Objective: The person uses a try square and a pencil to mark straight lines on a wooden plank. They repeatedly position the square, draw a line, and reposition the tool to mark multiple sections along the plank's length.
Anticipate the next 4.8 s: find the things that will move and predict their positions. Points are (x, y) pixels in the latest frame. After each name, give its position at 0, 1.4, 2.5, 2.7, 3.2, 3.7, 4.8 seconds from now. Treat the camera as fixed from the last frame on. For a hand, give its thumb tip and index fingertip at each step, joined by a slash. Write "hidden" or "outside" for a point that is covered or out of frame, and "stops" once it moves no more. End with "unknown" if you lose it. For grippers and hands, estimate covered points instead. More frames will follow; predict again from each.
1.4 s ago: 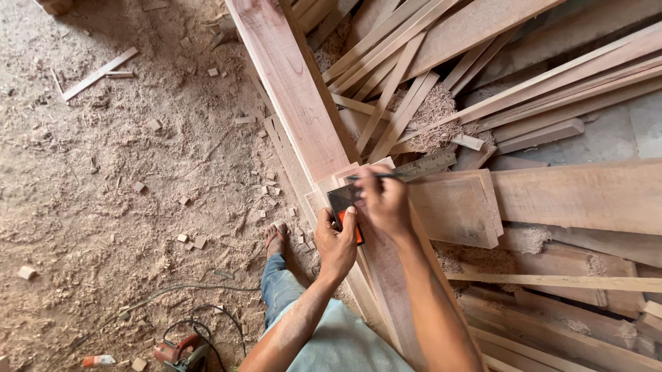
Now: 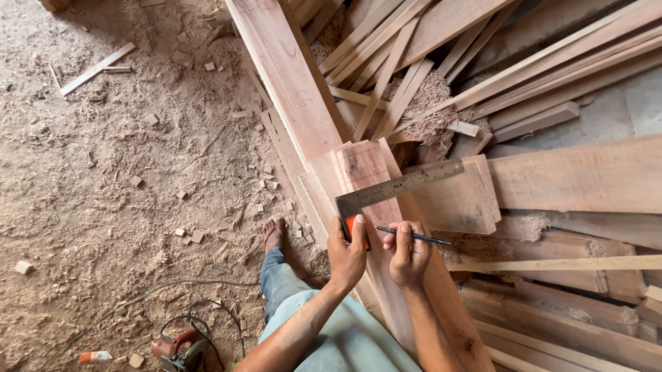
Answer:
steel try square with orange handle: (374, 193) (378, 192) (369, 188) (371, 187) (380, 184) (449, 222) (486, 301)
black pencil: (414, 236) (429, 204) (414, 165) (419, 156) (423, 322) (445, 358) outside
left hand: (359, 218)/(359, 222) (361, 214)/(357, 218) (357, 208)/(355, 210) (357, 206)/(354, 207) (361, 207)/(357, 207) (428, 247)/(411, 237) (462, 314)/(459, 299)
right hand: (404, 225)/(393, 229) (418, 196)/(403, 203) (402, 163)/(395, 171) (402, 157)/(398, 168) (384, 325)/(430, 305) (415, 365)/(463, 344) outside

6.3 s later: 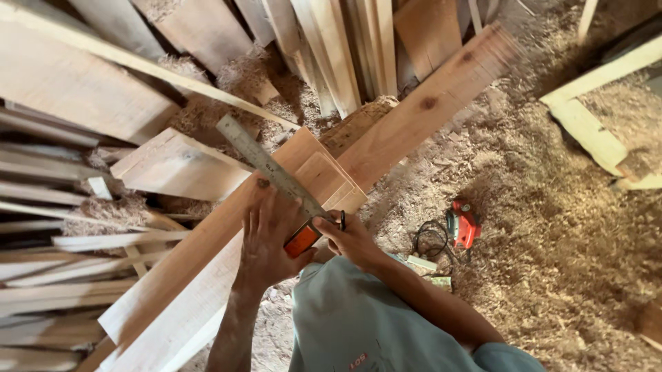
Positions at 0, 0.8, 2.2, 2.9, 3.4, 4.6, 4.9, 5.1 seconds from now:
steel try square with orange handle: (290, 188) (292, 187) (290, 190) (297, 185) (298, 187) (426, 138) (408, 140) (367, 151)
black pencil: (342, 221) (344, 219) (358, 202) (343, 205) (352, 171) (437, 182) (425, 187) (403, 197)
short pinkish wooden plank: (240, 271) (240, 271) (240, 271) (240, 271) (240, 271) (229, 268) (235, 253) (234, 257)
left hand: (313, 249)/(297, 200) (316, 250)/(304, 213) (306, 250)/(299, 216) (314, 246)/(303, 210) (311, 246)/(303, 210) (220, 298)/(197, 257) (236, 267)/(204, 246) (236, 274)/(215, 254)
right hand: (319, 221)/(318, 230) (321, 217)/(316, 224) (344, 191)/(343, 198) (321, 210)/(319, 220) (341, 162)/(334, 178) (428, 166)/(419, 169) (404, 176)/(404, 180) (380, 198)/(377, 197)

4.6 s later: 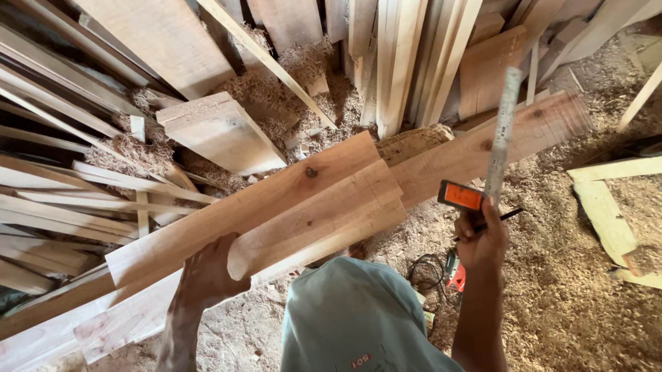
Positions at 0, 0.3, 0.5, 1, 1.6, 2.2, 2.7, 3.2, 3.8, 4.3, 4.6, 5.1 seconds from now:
steel try square with orange handle: (494, 176) (476, 173) (431, 174) (352, 186) (375, 168) (375, 167) (378, 169) (377, 169) (344, 186) (246, 260) (208, 287) (185, 327)
black pencil: (494, 221) (481, 223) (456, 226) (400, 223) (412, 204) (411, 201) (452, 181) (430, 177) (433, 136) (435, 109) (379, 151) (279, 225)
short pinkish wooden plank: (253, 251) (267, 238) (265, 242) (273, 249) (276, 236) (274, 236) (270, 242) (260, 247) (257, 250) (290, 217) (298, 223) (268, 256)
left hand: (250, 278)/(237, 233) (277, 254)/(253, 225) (275, 260)/(260, 235) (376, 254)/(363, 194) (376, 232)/(378, 191) (378, 231)/(378, 190) (375, 230)/(377, 191) (371, 234)/(374, 193) (357, 240)/(341, 213) (263, 300)/(265, 275) (239, 320)/(241, 309) (214, 342)/(215, 329)
right hand: (489, 203)/(478, 204) (462, 207)/(460, 211) (432, 222)/(429, 220) (378, 219)/(377, 229) (387, 195)/(383, 209) (387, 194)/(385, 206) (447, 169)/(424, 176) (424, 172)/(413, 170) (359, 226)/(360, 221) (432, 100)/(432, 109) (411, 101)/(407, 106) (260, 193)/(256, 211)

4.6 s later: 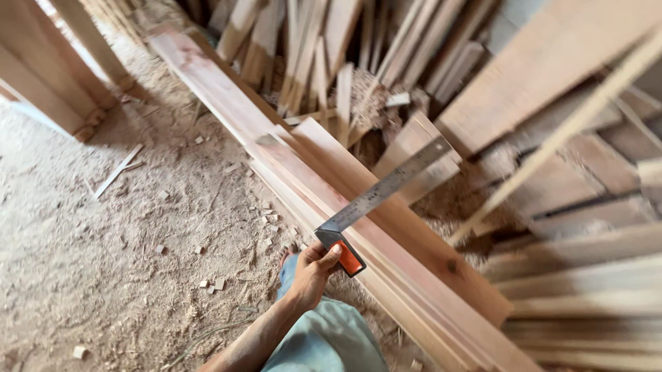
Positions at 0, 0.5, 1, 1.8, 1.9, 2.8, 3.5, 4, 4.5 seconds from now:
steel try square with orange handle: (358, 209) (309, 194) (291, 181) (288, 181) (288, 181) (292, 187) (301, 169) (293, 183) (275, 173)
black pencil: (519, 331) (428, 257) (349, 197) (347, 198) (347, 197) (310, 173) (272, 174) (316, 203) (408, 232)
short pinkish wooden plank: (378, 246) (358, 235) (358, 235) (358, 235) (358, 235) (358, 235) (358, 235) (348, 235) (365, 232)
left hand: (337, 246)/(343, 243) (305, 225)/(311, 220) (289, 203)/(292, 206) (287, 202)/(292, 204) (289, 201)/(293, 205) (291, 206)/(293, 208) (291, 207)/(288, 204) (293, 205)/(294, 207) (275, 207)/(279, 208)
right hand: (574, 349)/(561, 343) (458, 236)/(436, 234) (360, 181)/(345, 193) (354, 181)/(342, 197) (354, 180)/(343, 197) (306, 167)/(304, 184) (263, 184)/(272, 198) (315, 204)/(314, 199) (391, 236)/(404, 224)

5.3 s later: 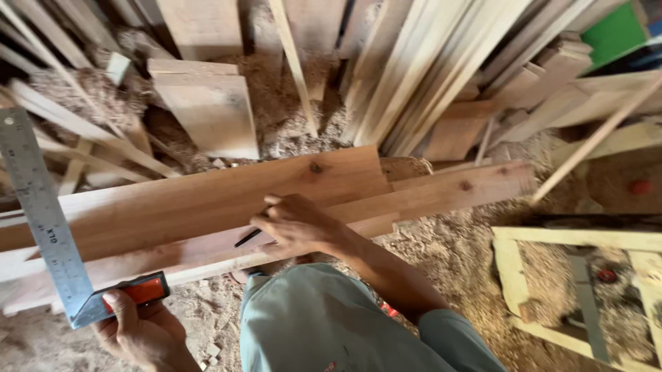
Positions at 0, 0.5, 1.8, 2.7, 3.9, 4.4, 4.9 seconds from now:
steel try square with orange handle: (60, 253) (46, 291) (128, 250) (117, 253) (125, 268) (112, 239) (114, 266)
black pencil: (253, 232) (266, 245) (211, 212) (191, 212) (102, 207) (127, 175) (150, 145)
short pinkish wooden plank: (212, 250) (237, 230) (248, 236) stops
left hand: (114, 292)/(104, 284) (101, 318)/(97, 314) (181, 228)/(169, 213) (176, 218)/(163, 200) (183, 216)/(162, 203) (166, 216)/(151, 206) (172, 214)/(154, 204)
right hand: (263, 254)/(267, 228) (264, 252)/(249, 208) (208, 219)/(194, 207) (182, 220)/(170, 206) (87, 228)/(104, 228) (93, 279)/(87, 277) (133, 150)/(151, 156)

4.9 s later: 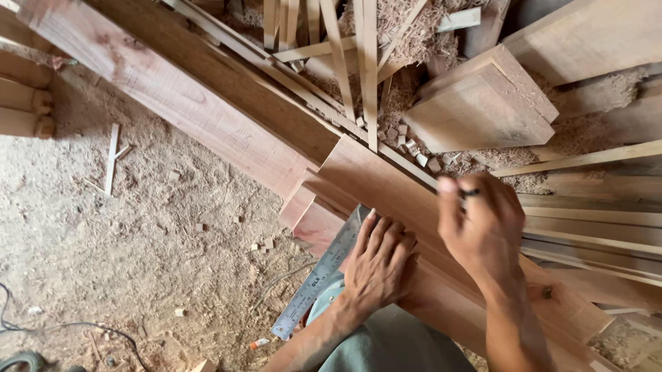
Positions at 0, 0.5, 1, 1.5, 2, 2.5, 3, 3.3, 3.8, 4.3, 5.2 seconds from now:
steel try square with orange handle: (336, 253) (551, 324) (519, 336) outside outside outside outside outside outside outside outside
black pencil: (468, 193) hidden hidden hidden outside outside outside outside outside outside hidden
short pinkish wooden plank: (434, 295) (434, 295) (434, 295) (434, 295) (434, 295) (434, 295) (434, 295) (434, 295) (434, 295) (434, 295) (469, 301)
left hand: (416, 254)/(411, 234) (563, 295)/(576, 284) (538, 323)/(532, 296) (575, 368)/(566, 334) (585, 354)/(585, 322) (588, 353)/(600, 326) (591, 351)/(599, 323) (593, 351)/(600, 326) (597, 358)/(602, 331) (587, 368)/(602, 346) (493, 350)/(541, 323)
right hand: (449, 184)/(454, 198) (446, 312)/(478, 286) outside outside outside outside outside outside outside outside (504, 365)/(509, 367)

